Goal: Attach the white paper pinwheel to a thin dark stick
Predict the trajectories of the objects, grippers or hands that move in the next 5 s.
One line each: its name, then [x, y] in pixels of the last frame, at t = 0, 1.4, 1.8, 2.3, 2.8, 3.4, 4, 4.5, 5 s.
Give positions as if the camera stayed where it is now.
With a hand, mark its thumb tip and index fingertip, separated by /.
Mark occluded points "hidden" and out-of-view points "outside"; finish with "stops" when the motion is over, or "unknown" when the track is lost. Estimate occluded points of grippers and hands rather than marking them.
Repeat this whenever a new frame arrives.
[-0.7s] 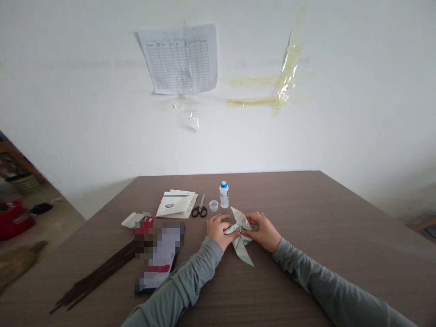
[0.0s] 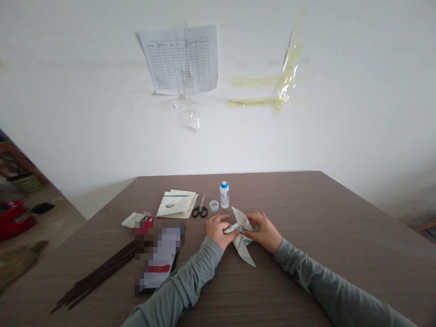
thin dark stick: hidden hidden hidden hidden [141, 245] [185, 225] [221, 226] [214, 234] [216, 235]
left hand: [235, 235]/[234, 234] [191, 234]/[194, 228] [161, 229]/[165, 229] [141, 241]/[145, 246] [146, 240]/[147, 245] [189, 225]/[188, 231] [221, 226]/[221, 228] [209, 238]/[216, 229] [206, 235]/[213, 231]
right hand: [240, 235]/[237, 221] [245, 235]/[239, 218] [244, 231]/[240, 219] [244, 232]/[241, 219] [245, 231]/[241, 219] [246, 230]/[241, 219] [246, 231]/[241, 218] [244, 230]/[241, 218] [248, 234]/[241, 217]

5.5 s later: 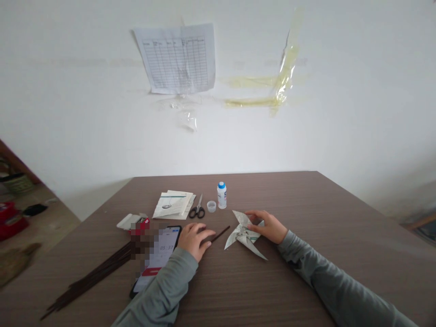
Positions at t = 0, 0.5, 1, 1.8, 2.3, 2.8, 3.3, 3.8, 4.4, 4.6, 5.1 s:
white paper pinwheel: [243, 232] [243, 233] [245, 233] [247, 235] [248, 239] [246, 240] [246, 240] [246, 239] [248, 241] [250, 243] [251, 244]
thin dark stick: [215, 239] [217, 238] [217, 238] [223, 238] [224, 238] [225, 236] [226, 236] [226, 238] [225, 245] [224, 245] [224, 242]
left hand: [204, 241]/[213, 234] [208, 240]/[216, 235] [208, 241]/[216, 237] [214, 239]/[218, 242] [215, 238]/[218, 241] [216, 235]/[220, 239] [217, 236]/[220, 239] [218, 238]/[221, 240] [217, 241]/[219, 243] [214, 243]/[219, 242] [214, 243]/[219, 246]
right hand: [244, 228]/[241, 217] [245, 234]/[245, 231] [247, 232]/[242, 223] [247, 235]/[245, 230] [245, 234]/[244, 232] [243, 233]/[242, 232] [243, 233]/[241, 231] [242, 234]/[242, 231] [243, 240]/[244, 233] [244, 240]/[246, 233] [244, 241]/[246, 237]

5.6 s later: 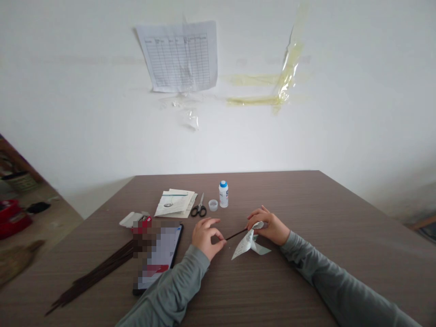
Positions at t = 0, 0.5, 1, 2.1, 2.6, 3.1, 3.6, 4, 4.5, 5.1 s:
white paper pinwheel: [250, 240] [249, 239] [249, 239] [248, 236] [246, 236] [246, 236] [244, 235] stops
left hand: [219, 241]/[222, 243] [219, 240]/[221, 242] [219, 240]/[222, 243] [223, 243]/[227, 241] [222, 243]/[227, 241] [223, 243]/[226, 241] [221, 243]/[226, 238] [222, 244]/[227, 237] [221, 244]/[226, 236] [221, 242]/[226, 232]
right hand: [245, 233]/[247, 232] [245, 232]/[246, 231] [245, 233]/[246, 230] [247, 237]/[244, 233] [246, 237]/[247, 236] [246, 237]/[246, 234] [244, 235]/[239, 227] [245, 234]/[240, 226] [245, 233]/[239, 224] [245, 234]/[240, 228]

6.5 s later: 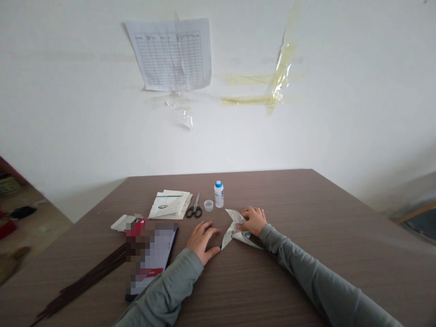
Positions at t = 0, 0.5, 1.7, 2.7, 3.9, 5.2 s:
white paper pinwheel: [238, 229] [237, 227] [236, 224] [234, 221] [250, 197] [278, 191]
thin dark stick: [221, 248] [226, 244] [228, 245] [223, 255] [260, 226] [286, 206]
left hand: [214, 249]/[219, 233] [216, 250]/[220, 225] [221, 250]/[218, 224] [209, 245]/[212, 229] stops
right hand: [236, 229]/[234, 223] [235, 228]/[232, 220] [236, 221]/[234, 215] [229, 248]/[225, 249] [258, 218]/[250, 218] [285, 209]/[278, 210]

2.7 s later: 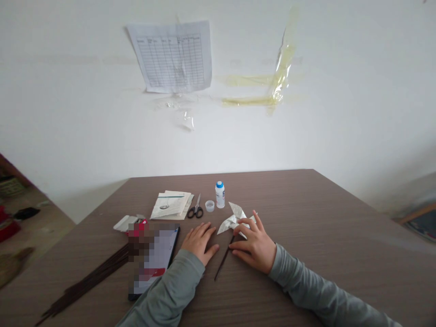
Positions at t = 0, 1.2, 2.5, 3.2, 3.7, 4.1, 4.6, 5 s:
white paper pinwheel: [236, 222] [252, 198] [279, 192] [292, 193] [295, 193] stops
thin dark stick: [225, 255] [262, 226] [287, 207] [299, 206] [307, 211] [313, 214] stops
right hand: [232, 249]/[227, 249] [260, 218]/[252, 218] [287, 210]/[280, 211] [301, 211]/[293, 211] unknown

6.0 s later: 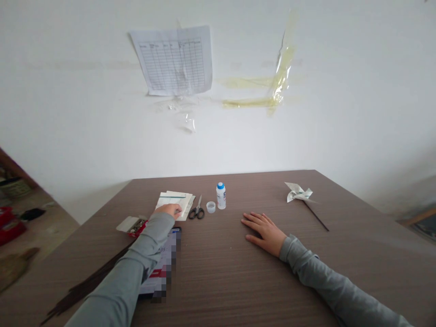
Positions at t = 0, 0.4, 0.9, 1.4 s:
square paper sheet with a green stripe: [170, 203] [172, 205] [179, 212] [187, 219]

